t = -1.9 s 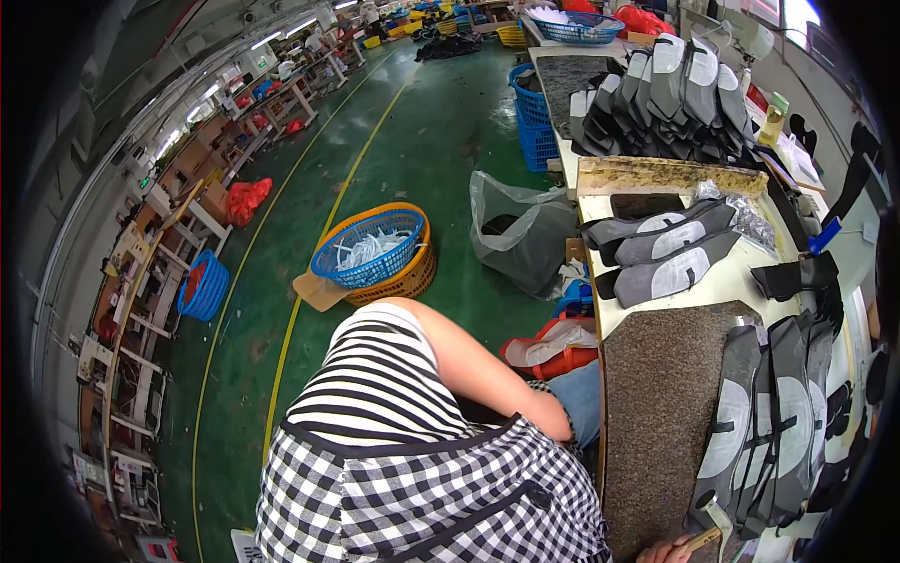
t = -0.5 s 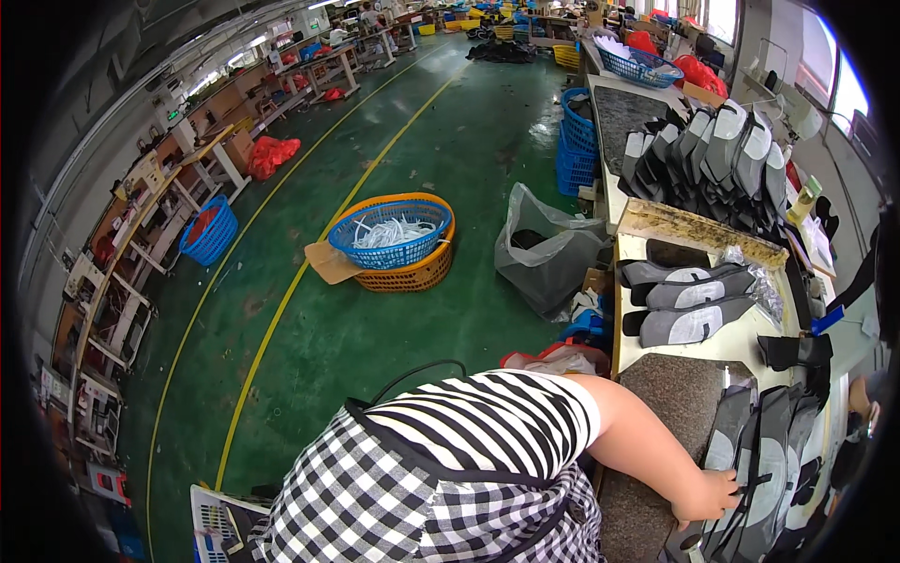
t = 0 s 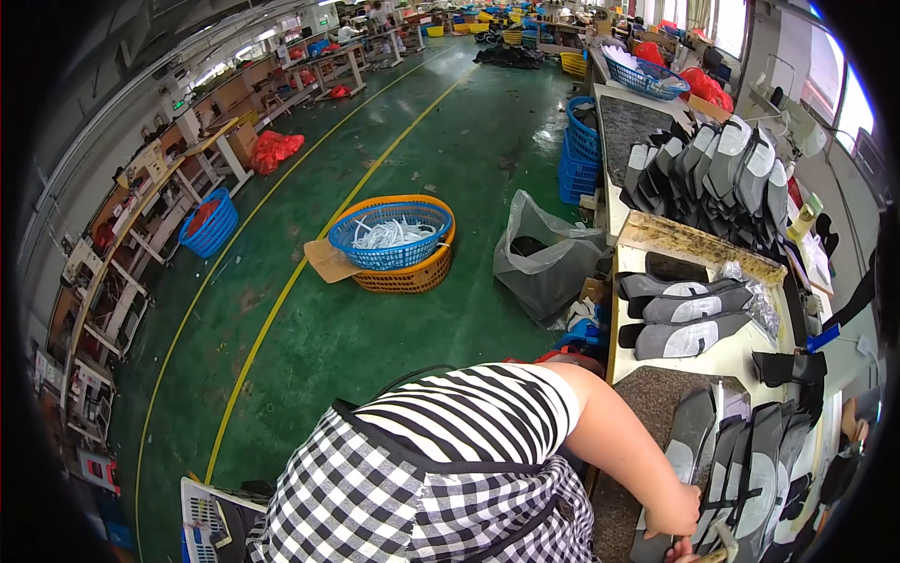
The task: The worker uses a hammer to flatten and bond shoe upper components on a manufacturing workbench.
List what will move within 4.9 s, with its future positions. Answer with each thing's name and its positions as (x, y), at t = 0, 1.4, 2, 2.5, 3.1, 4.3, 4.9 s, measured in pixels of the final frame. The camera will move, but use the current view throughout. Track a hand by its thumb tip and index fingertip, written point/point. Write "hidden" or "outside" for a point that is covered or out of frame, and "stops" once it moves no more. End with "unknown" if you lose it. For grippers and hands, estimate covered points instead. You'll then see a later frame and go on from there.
wooden-handled hammer: (717, 550) outside outside outside outside outside outside
gray shoe upper piece: (679, 464) (633, 491) (623, 504) (632, 502) (632, 502) (623, 505) (620, 505)
left hand: (642, 540)/(673, 524) (613, 553)/(639, 539) (630, 552)/(643, 551) (638, 546)/(640, 548) (634, 543)/(637, 540) (634, 533)/(639, 528) (631, 523)/(635, 526)
right hand: (688, 558)/(708, 550) outside outside outside outside outside outside

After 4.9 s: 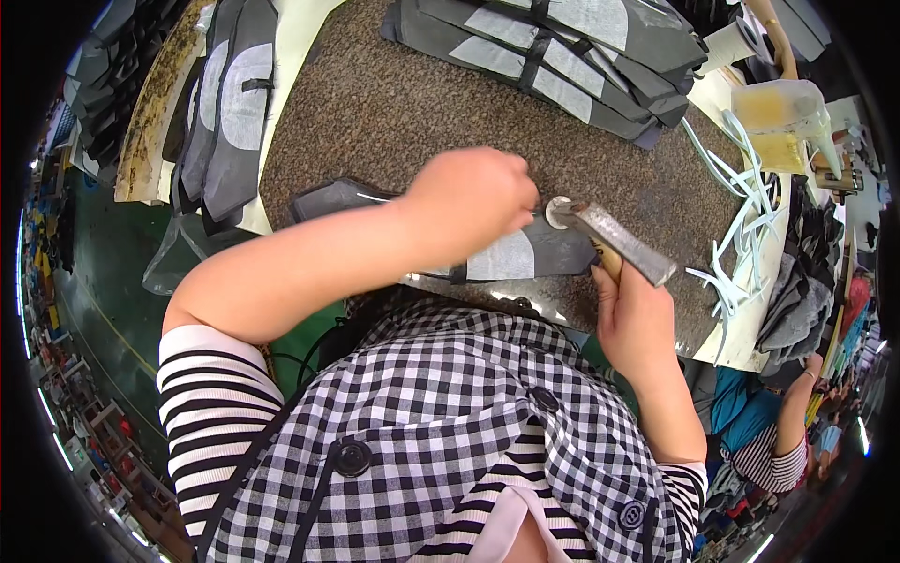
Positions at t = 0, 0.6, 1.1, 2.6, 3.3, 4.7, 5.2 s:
wooden-handled hammer: (609, 253) (583, 261) (659, 235) (581, 259) (619, 261) (566, 256) (563, 251)
gray shoe upper piece: (461, 256) (489, 260) (525, 255) (531, 250) (581, 251) (563, 255) (558, 253)
left hand: (508, 218)/(518, 208) (478, 231)/(473, 220) (532, 224)/(524, 213) (479, 229)/(487, 220) (537, 231)/(540, 221) (470, 235)/(481, 220) (461, 242)/(462, 224)
right hand: (599, 273)/(603, 255) (573, 272)/(579, 252) (635, 260)/(643, 254) (576, 277)/(581, 250) (612, 277)/(618, 260) (562, 282)/(575, 260) (556, 281)/(565, 249)

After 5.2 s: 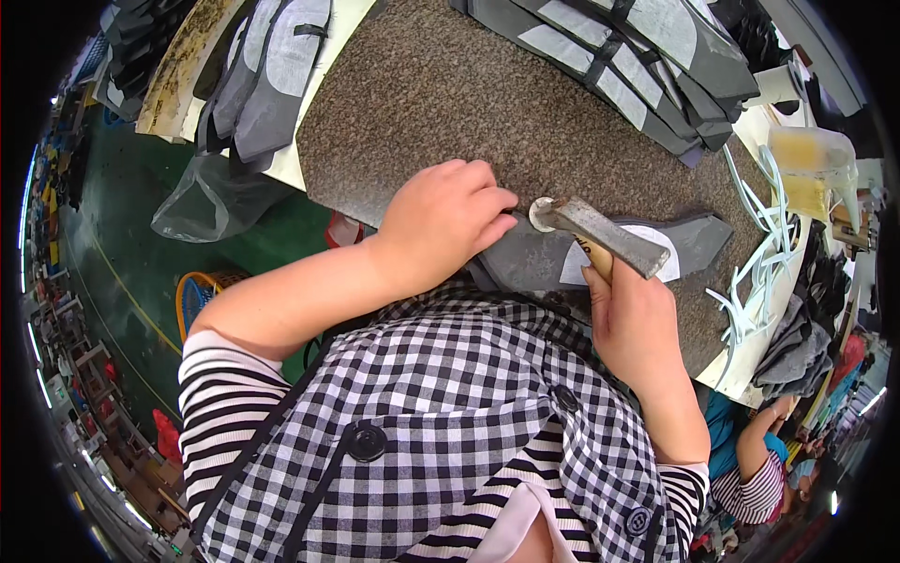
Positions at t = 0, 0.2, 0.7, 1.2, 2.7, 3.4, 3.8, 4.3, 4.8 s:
wooden-handled hammer: (600, 251) (599, 250) (594, 258) (630, 252) (704, 222) (678, 170) (709, 202) (653, 289) (653, 280)
gray shoe upper piece: (584, 253) (580, 255) (574, 258) (589, 253) (666, 46) stops
gray shoe upper piece: (297, 46) (297, 46) (297, 46) (297, 46) (270, 18) outside (476, 241) stops
left hand: (501, 224)/(506, 207) (498, 227)/(504, 216) (495, 242)/(506, 226) (501, 254)/(504, 236) (281, 72)/(248, 17) unknown
right hand: (590, 279)/(603, 249) (592, 279)/(600, 253) (583, 277)/(588, 257) (592, 271)/(593, 248) (700, 240)/(679, 237) (673, 175)/(653, 178) (693, 219)/(676, 220) (638, 309)/(649, 293) (642, 301)/(655, 285)

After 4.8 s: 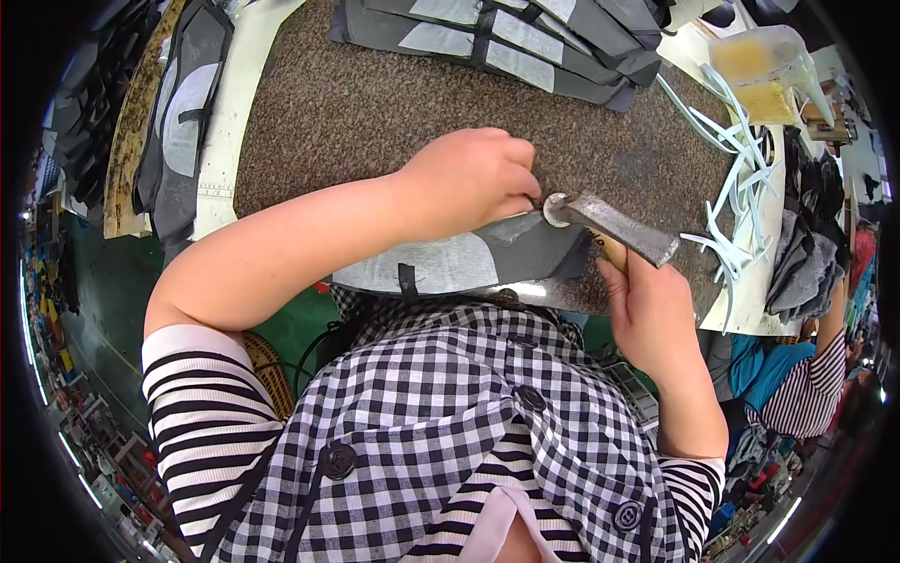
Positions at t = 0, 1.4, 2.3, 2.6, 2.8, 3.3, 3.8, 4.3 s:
wooden-handled hammer: (612, 243) (593, 236) (568, 266) (559, 264) (615, 232) (632, 239) (603, 238) (575, 244)
gray shoe upper piece: (419, 259) (435, 273) (434, 289) (435, 292) (454, 274) (513, 252) (511, 253) (495, 257)
left hand: (512, 210)/(528, 199) (491, 231)/(507, 210) (447, 247)/(452, 239) (434, 255)/(436, 242) (475, 233)/(470, 224) (509, 228)/(504, 223) (494, 238)/(496, 227) (461, 237)/(464, 223)
right hand: (604, 269)/(616, 248) (591, 260)/(597, 233) (563, 279)/(561, 258) (554, 277)/(555, 256) (601, 261)/(607, 237) (611, 263)/(617, 242) (589, 266)/(591, 245) (564, 266)/(568, 242)

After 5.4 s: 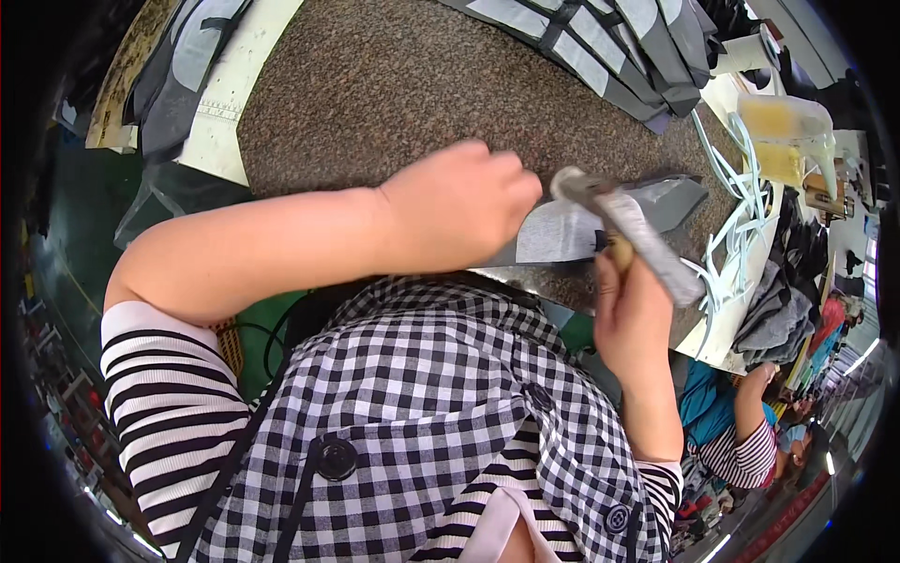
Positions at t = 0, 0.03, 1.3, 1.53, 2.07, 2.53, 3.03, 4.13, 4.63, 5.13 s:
wooden-handled hammer: (620, 242) (603, 247) (559, 215) (561, 212) (562, 215) (551, 219) (691, 200) (642, 109) (653, 114) (613, 261)
gray shoe upper piece: (570, 229) (568, 229) (538, 227) (538, 226) (542, 227) (535, 227) (587, 223) outside outside outside
gray shoe upper piece: (201, 38) (201, 38) (201, 38) (201, 38) (201, 38) (201, 38) (201, 38) (201, 38) (422, 165) (425, 200)
left hand: (499, 215)/(517, 203) (496, 208)/(515, 196) (453, 193)/(455, 179) (455, 205)/(457, 188) (442, 214)/(452, 192) (432, 241)/(444, 208) (535, 263)/(553, 196) (690, 28)/(688, 13) (525, 133)/(533, 120) (550, 184)/(559, 172)
right hand: (598, 258)/(606, 244) (592, 261)/(600, 245) (554, 245)/(558, 219) (557, 243)/(561, 220) (554, 236)/(555, 211) (544, 243)/(547, 219) (674, 216)/(661, 210) (632, 110)/(613, 116) (642, 115)/(625, 124) (602, 284)/(614, 266)

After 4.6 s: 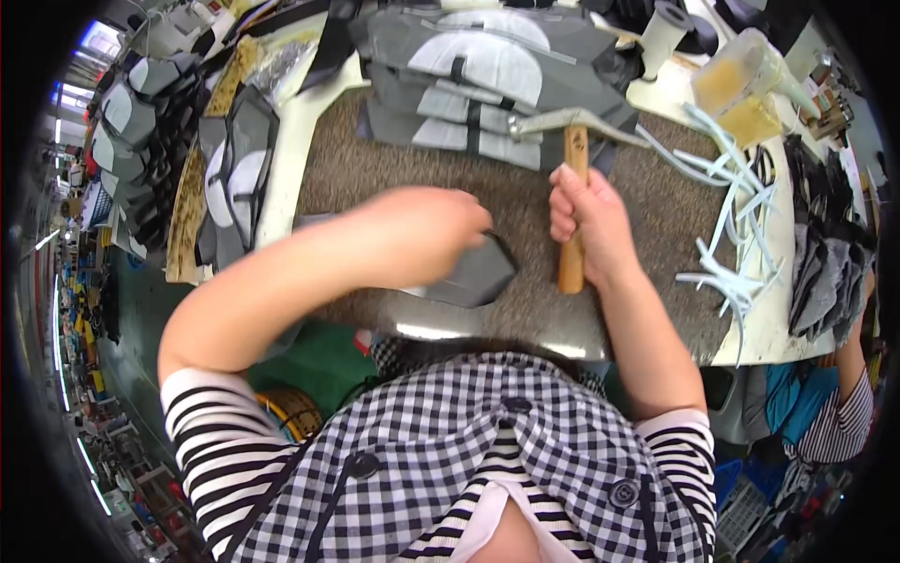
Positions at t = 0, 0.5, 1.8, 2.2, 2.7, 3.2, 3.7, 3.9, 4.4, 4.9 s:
wooden-handled hammer: (575, 162) (593, 305) (592, 280) (583, 287) (559, 285) (641, 260) (608, 289) (592, 294) (582, 298) (555, 294)
gray shoe upper piece: (422, 274) (439, 298) (410, 288) (419, 295) (470, 318) (540, 310) (540, 311) (520, 308) (548, 309) (539, 304)
left hand: (462, 235)/(472, 220) (519, 259)/(525, 246) (500, 287)/(508, 273) (495, 287)/(497, 275) (458, 287)/(456, 288) (521, 278)/(513, 278) (509, 285)/(510, 280) (503, 278)/(499, 269) (476, 290)/(479, 284) (448, 302)/(452, 286)
right hand: (563, 169)/(557, 184) (587, 328)/(596, 308) (581, 304)/(587, 281) (574, 308)/(577, 285) (557, 308)/(557, 291) (609, 291)/(619, 272) (592, 310)/(597, 293) (584, 312)/(589, 293) (561, 317)/(567, 296) (550, 317)/(552, 300)

